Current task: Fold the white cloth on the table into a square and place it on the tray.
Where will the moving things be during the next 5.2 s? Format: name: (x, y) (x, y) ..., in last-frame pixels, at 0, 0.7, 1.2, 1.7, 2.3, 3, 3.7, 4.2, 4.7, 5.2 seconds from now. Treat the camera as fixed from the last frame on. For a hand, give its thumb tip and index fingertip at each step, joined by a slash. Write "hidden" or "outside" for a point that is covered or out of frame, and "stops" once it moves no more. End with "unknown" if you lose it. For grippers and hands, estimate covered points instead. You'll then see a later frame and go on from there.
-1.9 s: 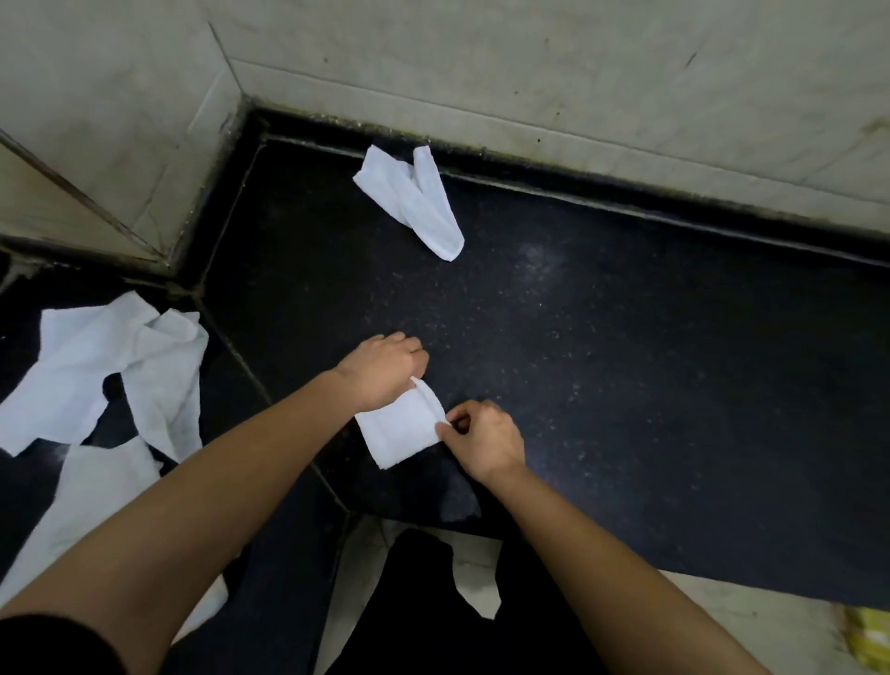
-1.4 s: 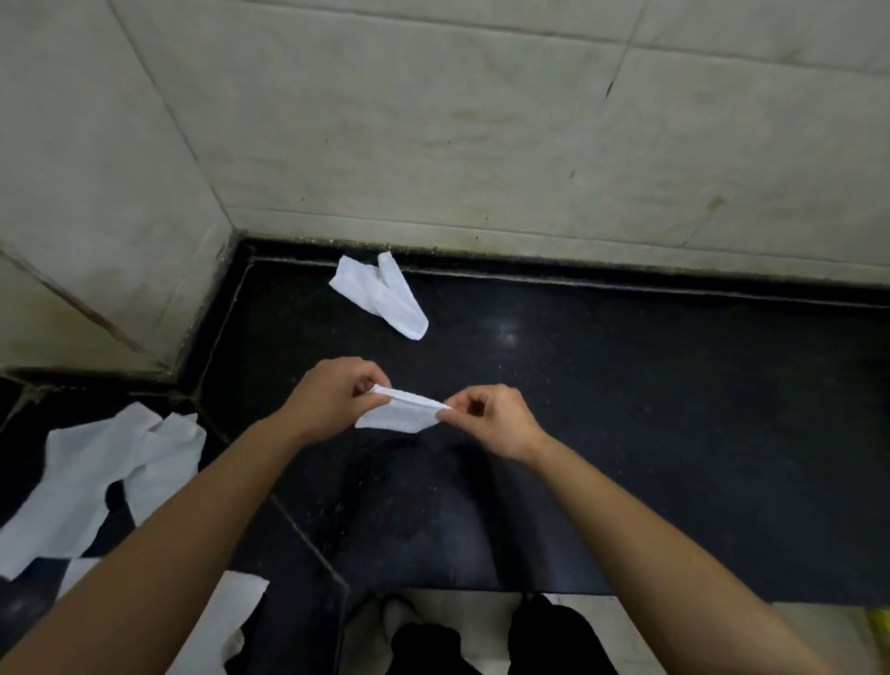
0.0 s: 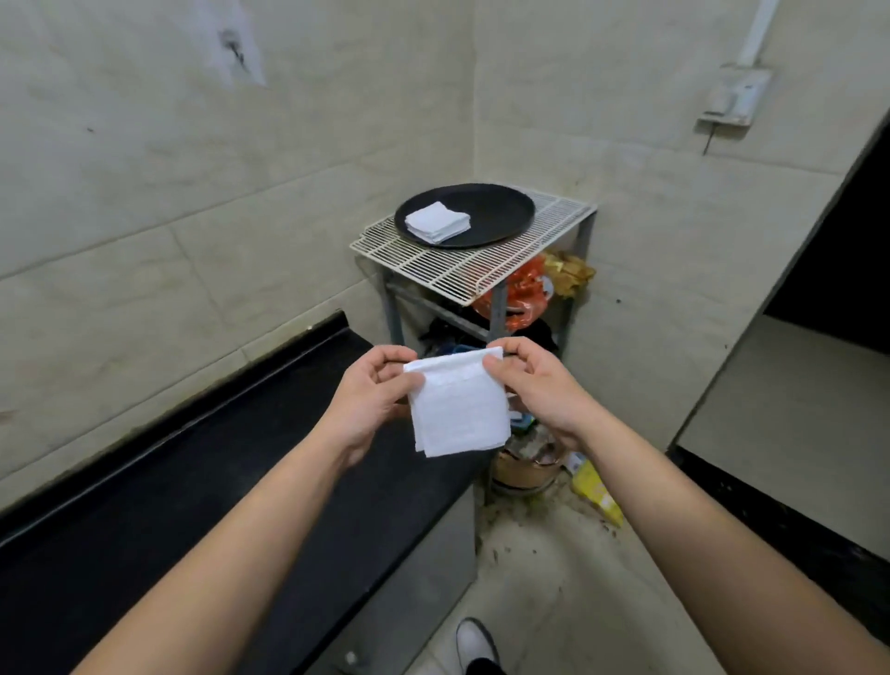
white cloth: (458, 404) (490, 237) (445, 218) (431, 232) (435, 224) (434, 227) (434, 227) hidden hidden hidden
left hand: (423, 384)/(417, 363) (462, 213)/(455, 199) (425, 194)/(412, 192) (411, 212)/(400, 212) (412, 198)/(399, 202) (428, 198)/(399, 186) (276, 346)/(191, 344) outside unknown
right hand: (484, 357)/(482, 356) (507, 192)/(506, 194) (453, 179)/(452, 181) (437, 193)/(436, 200) (455, 194)/(448, 187) (448, 188)/(437, 173) (303, 300)/(262, 252) outside outside outside

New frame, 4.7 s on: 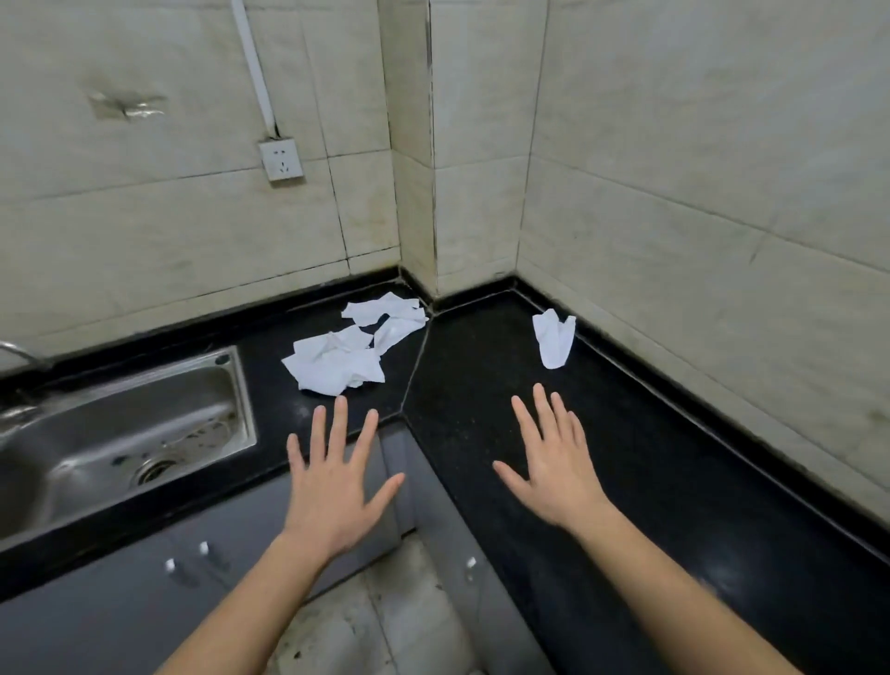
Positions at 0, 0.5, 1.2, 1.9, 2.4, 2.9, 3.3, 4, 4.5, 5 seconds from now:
white cloth: (348, 369) (348, 369) (349, 368) (397, 315) (463, 349) (485, 302) (453, 368) (447, 381) (450, 386) (442, 383)
left hand: (399, 473)/(369, 417) (361, 379)/(334, 348) (330, 384)/(326, 385) (368, 292)/(371, 287) (426, 321)/(428, 317) (448, 274)/(452, 271) (399, 378)/(403, 380) (415, 357)/(414, 354) (420, 353)/(420, 354) (419, 374)/(425, 360)
right hand: (498, 460)/(522, 397) (426, 376)/(437, 338) (362, 375)/(367, 375) (415, 288)/(417, 289) (497, 319)/(497, 324) (530, 285)/(531, 288) (483, 393)/(482, 398) (489, 376)/(489, 373) (494, 372)/(499, 374) (445, 380)/(461, 367)

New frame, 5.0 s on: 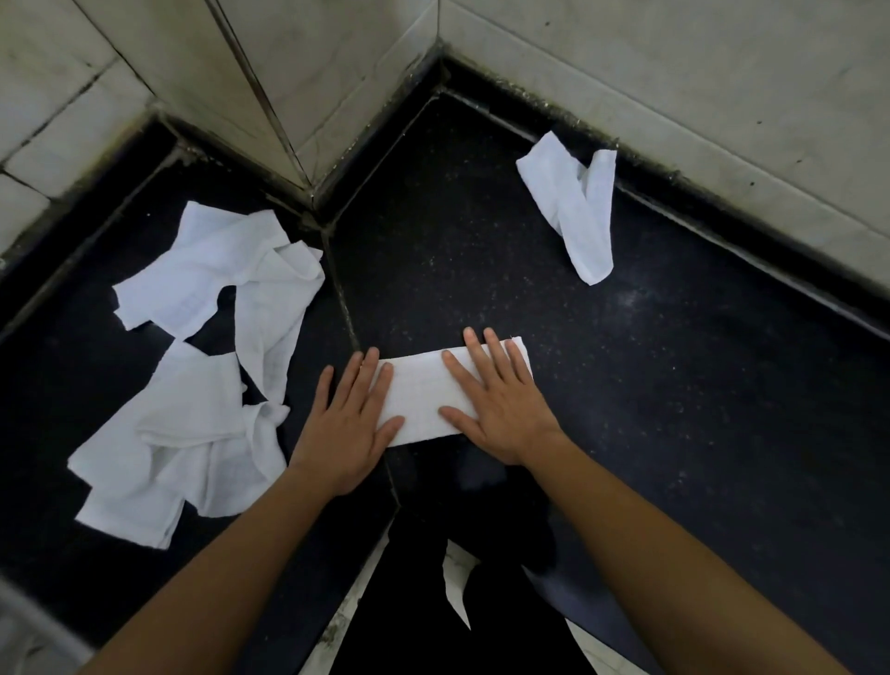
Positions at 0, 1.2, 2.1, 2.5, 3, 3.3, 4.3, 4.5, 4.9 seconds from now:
white cloth: (434, 394) (449, 408) (468, 419) (469, 409) (467, 384) (468, 375) (468, 377) (469, 389) (457, 398)
left hand: (394, 414)/(381, 364) (486, 351)/(513, 343) (434, 496)/(439, 493) (445, 470)/(430, 464) (433, 354)/(426, 356) (433, 338)/(425, 346) (453, 354)/(447, 323) (482, 350)/(525, 324) (474, 349)/(494, 351)
right hand: (447, 405)/(453, 350) (526, 401)/(532, 401) (505, 508)/(507, 498) (505, 468)/(523, 461) (501, 350)/(504, 350) (504, 338)/(506, 340) (496, 393)/(527, 366) (494, 411)/(516, 406) (499, 410)/(506, 415)

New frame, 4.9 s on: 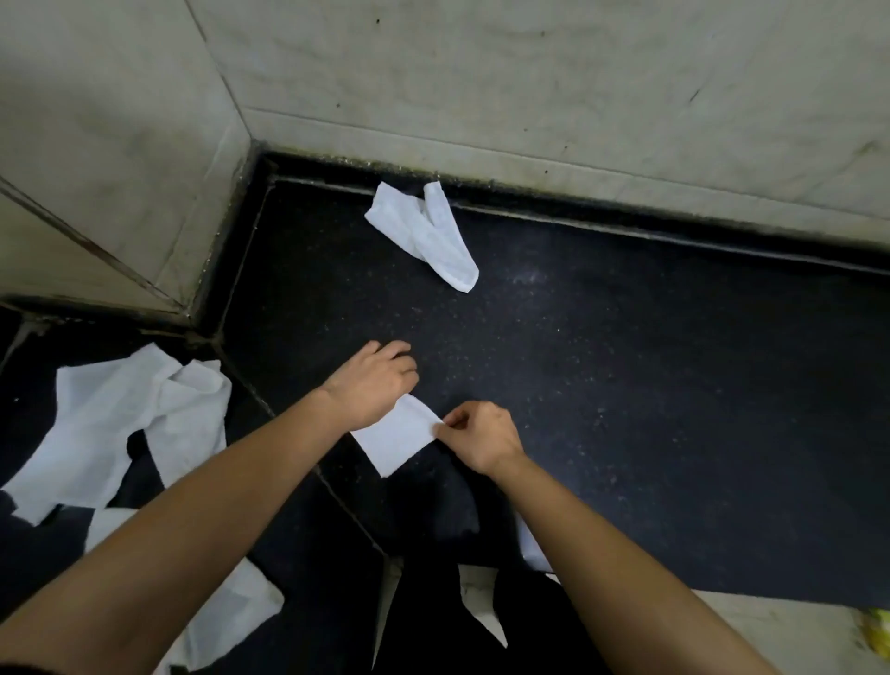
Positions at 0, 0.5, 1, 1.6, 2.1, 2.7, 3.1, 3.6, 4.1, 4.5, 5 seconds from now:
white cloth: (396, 433) (439, 408) (799, 480) outside outside outside outside outside outside stops
left hand: (393, 384)/(411, 378) (426, 401)/(423, 387) (825, 468)/(821, 428) outside outside outside outside outside outside outside outside
right hand: (435, 426)/(444, 427) (486, 386)/(479, 375) outside outside outside outside outside outside outside outside outside

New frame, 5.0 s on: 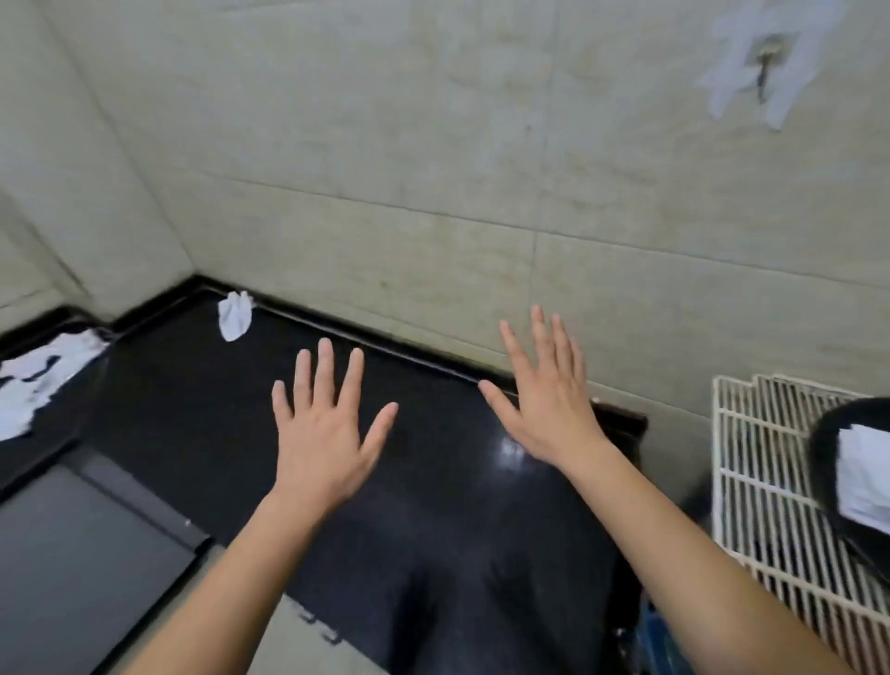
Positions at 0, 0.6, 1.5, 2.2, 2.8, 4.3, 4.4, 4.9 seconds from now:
white cloth: (14, 409) (14, 409) (14, 409) (13, 421) (15, 380) (132, 357) (139, 389) (141, 407)
left hand: (388, 406)/(352, 359) outside outside outside outside (45, 367)/(51, 369) (50, 410)/(50, 407) (66, 404)/(64, 402)
right hand: (486, 378)/(509, 321) (43, 457)/(65, 395) outside/(3, 380) outside/(12, 402) (21, 331)/(23, 332) (133, 352)/(133, 353) (141, 385)/(145, 387) (148, 389)/(149, 384)

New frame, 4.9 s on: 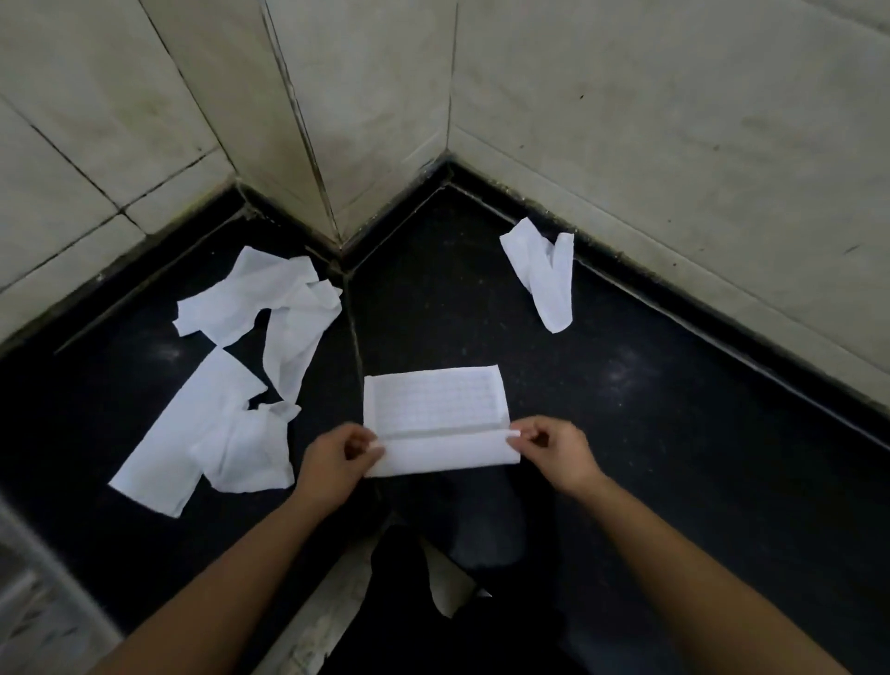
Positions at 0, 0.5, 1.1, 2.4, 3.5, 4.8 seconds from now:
white cloth: (438, 422) (434, 397) (428, 386) (452, 394) (464, 309) (427, 375)
left hand: (381, 448)/(374, 441) (368, 377)/(367, 371) (387, 392)/(381, 364) (456, 375)/(476, 335) (428, 357)/(431, 350) (403, 367)/(396, 366)
right hand: (511, 442)/(510, 433) (497, 368)/(498, 365) (472, 389)/(474, 357) (494, 413)/(504, 413) (490, 362)/(488, 356) (452, 357)/(460, 355)

